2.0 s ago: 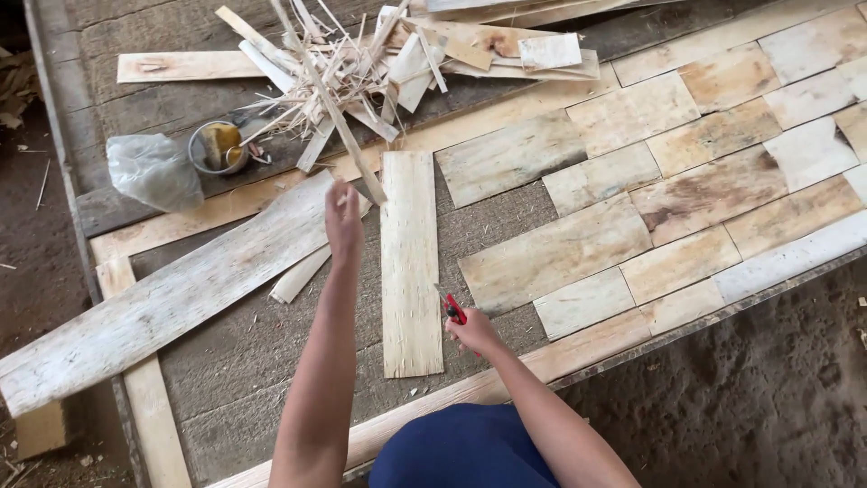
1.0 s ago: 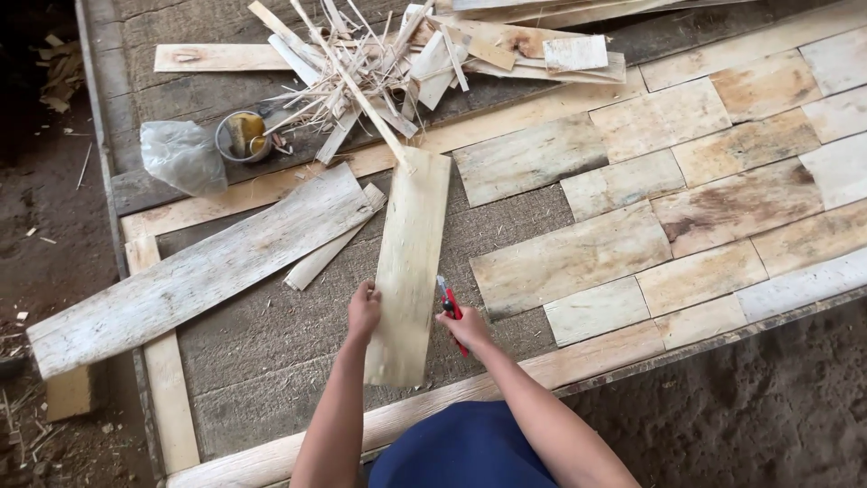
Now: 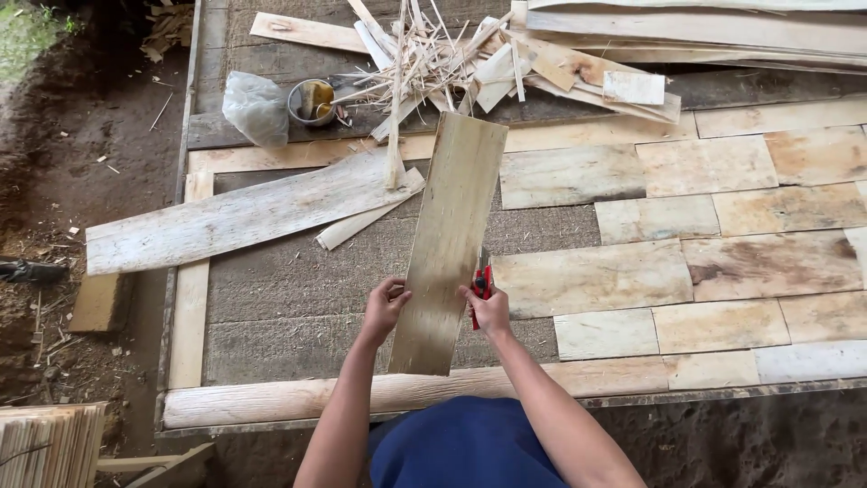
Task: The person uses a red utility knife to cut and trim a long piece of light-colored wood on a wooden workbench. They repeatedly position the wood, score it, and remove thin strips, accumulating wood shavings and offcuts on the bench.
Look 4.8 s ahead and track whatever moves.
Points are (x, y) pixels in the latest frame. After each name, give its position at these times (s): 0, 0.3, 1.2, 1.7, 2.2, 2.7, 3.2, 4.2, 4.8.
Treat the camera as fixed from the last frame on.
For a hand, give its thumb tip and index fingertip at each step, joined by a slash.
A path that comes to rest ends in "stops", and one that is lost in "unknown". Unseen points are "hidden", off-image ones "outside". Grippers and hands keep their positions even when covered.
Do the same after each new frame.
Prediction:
red utility knife: (481, 285) (487, 279) (491, 280) (489, 261) (500, 263) (505, 261) (490, 264) (493, 292) (497, 316)
pale rectangular wood veneer piece: (448, 244) (450, 242) (444, 270) (452, 254) (451, 262) (448, 251) (449, 243) (450, 281) (455, 302)
left hand: (410, 293)/(410, 282) (419, 291)/(410, 280) (431, 306)/(423, 297) (463, 305)/(456, 296) (419, 290)/(419, 276) (420, 292)/(420, 278) (437, 292)/(448, 290) (435, 314)/(432, 319) (438, 350)/(429, 338)
right hand: (459, 287)/(470, 292) (462, 284)/(473, 284) (471, 294)/(478, 286) (466, 264)/(473, 269) (477, 263)/(485, 269) (479, 262)/(485, 262) (466, 267)/(470, 265) (477, 304)/(482, 296) (485, 330)/(487, 326)

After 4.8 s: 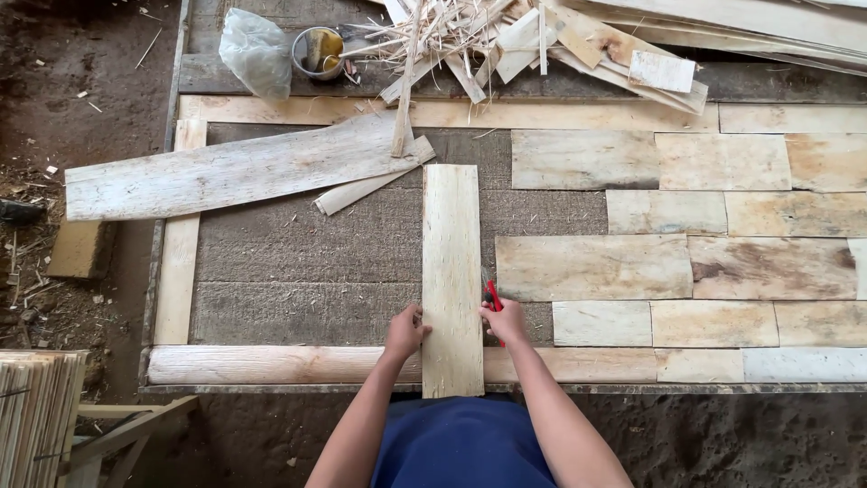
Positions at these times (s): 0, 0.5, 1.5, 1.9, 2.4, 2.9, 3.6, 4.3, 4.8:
red utility knife: (493, 298) (492, 315) (480, 195) (473, 191) (473, 187) (474, 197) (474, 212) (475, 237) (475, 258)
left hand: (430, 328)/(422, 314) (431, 346)/(420, 335) (454, 272)/(454, 228) stops
right hand: (480, 312)/(482, 307) (479, 329)/(481, 324) (469, 200)/(477, 214) (466, 194)/(472, 208) (464, 193)/(469, 207) (468, 205)/(472, 216) (469, 220)/(472, 231) (468, 244)/(474, 255) (468, 263)/(473, 275)

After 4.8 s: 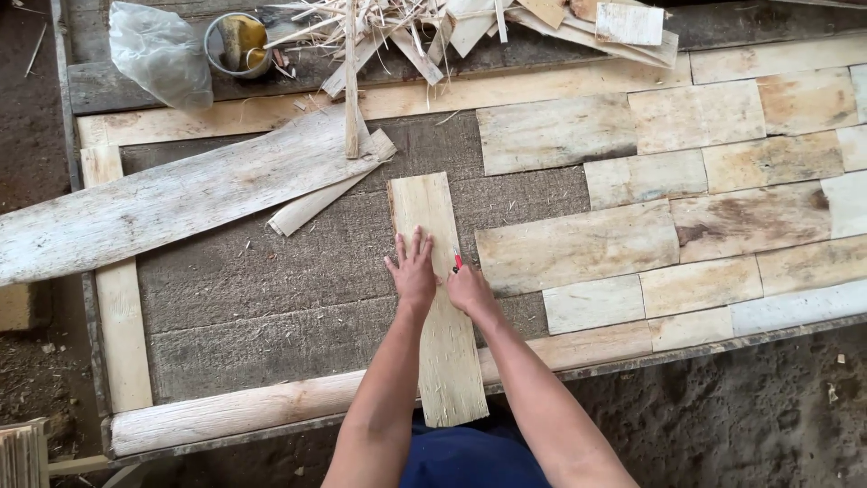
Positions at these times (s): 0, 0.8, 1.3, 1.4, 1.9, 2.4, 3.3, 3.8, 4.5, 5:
red utility knife: (458, 264) (466, 297) (468, 294) (470, 288) (458, 214) (452, 215) (456, 249) (454, 249) (460, 283) (458, 280)
pale rectangular wood veneer piece: (439, 300) (437, 302) (440, 300) (438, 292) (429, 227) (426, 218) stops
left hand: (439, 284)/(431, 240) (431, 290)/(405, 262) (415, 290)/(406, 286) (413, 282)/(405, 276) (402, 215)/(392, 210) (436, 254)/(432, 218) (433, 256)/(429, 218) (439, 279)/(440, 241) (442, 282)/(441, 246) (441, 297)/(442, 260)
right hand: (451, 273)/(458, 282) (457, 302)/(462, 314) (459, 299)/(462, 314) (460, 291)/(464, 305) (451, 220)/(455, 237) (446, 219)/(450, 231) (448, 257)/(451, 271) (446, 261)/(449, 275) (450, 287)/(453, 304) (452, 287)/(453, 304)

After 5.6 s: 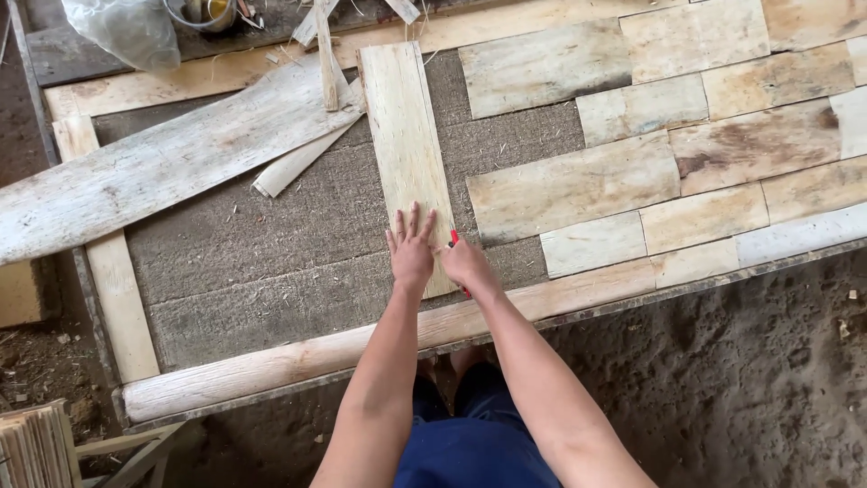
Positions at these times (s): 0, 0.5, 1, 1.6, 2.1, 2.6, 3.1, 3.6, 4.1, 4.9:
red utility knife: (454, 241) (459, 262) (467, 295) (481, 294) (473, 254) (485, 253) (522, 81) (509, 263) (475, 293) (541, 263)
pale rectangular wood veneer piece: (409, 169) (409, 169) (409, 169) (409, 169) (409, 169) (409, 169) (409, 169) (413, 175) (365, 204) (409, 287)
very thin wood strip: (436, 163) (436, 163) (436, 163) (436, 163) (440, 157) (465, 122) outside outside stops
left hand: (437, 247)/(435, 211) (440, 246)/(436, 210) (440, 246)/(435, 208) (438, 253)/(426, 211) (439, 264)/(418, 221) (438, 265)/(417, 222) (441, 269)/(395, 245) (424, 266)/(395, 254) (337, 292)/(325, 278) (321, 312)/(305, 307)
right hand: (445, 251)/(452, 262) (450, 277)/(455, 286) (458, 303)/(467, 309) (466, 309)/(478, 312) (458, 278)/(466, 276) (473, 270)/(479, 268) (491, 91)/(500, 97) (499, 249)/(493, 262) (454, 288)/(457, 296) (540, 238)/(540, 249)

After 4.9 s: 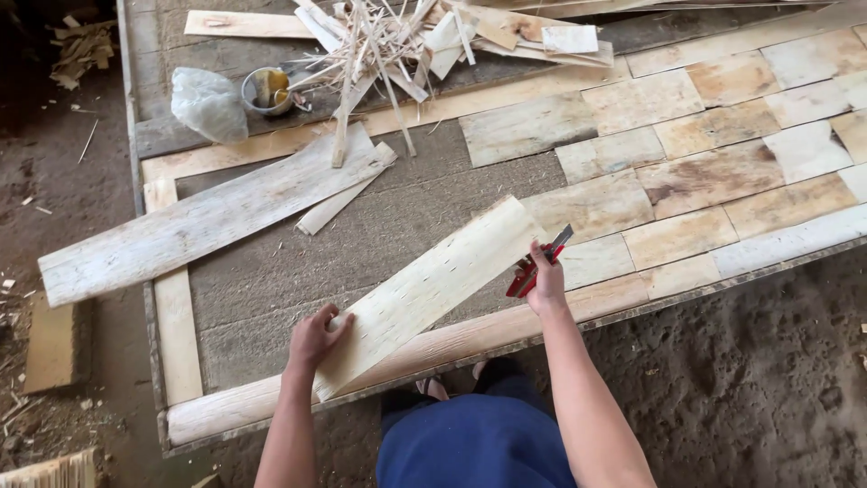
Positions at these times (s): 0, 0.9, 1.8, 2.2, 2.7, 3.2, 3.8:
red utility knife: (538, 263) (554, 211) (551, 199) (558, 191) (555, 198) (556, 192) (530, 193)
pale rectangular wood veneer piece: (428, 294) (426, 263) (436, 259) (432, 255) stops
left hand: (353, 320)/(338, 318) (478, 195)/(461, 212) (494, 203)/(475, 216) (501, 212)/(480, 222) (501, 218)/(480, 228) (508, 225)/(486, 235) (480, 194)/(478, 207)
right hand: (534, 241)/(536, 253) (531, 205)/(531, 209) (532, 200)/(528, 203) (535, 191)/(532, 194) (531, 197)/(534, 206) (535, 184)/(535, 191) (509, 204)/(504, 201)

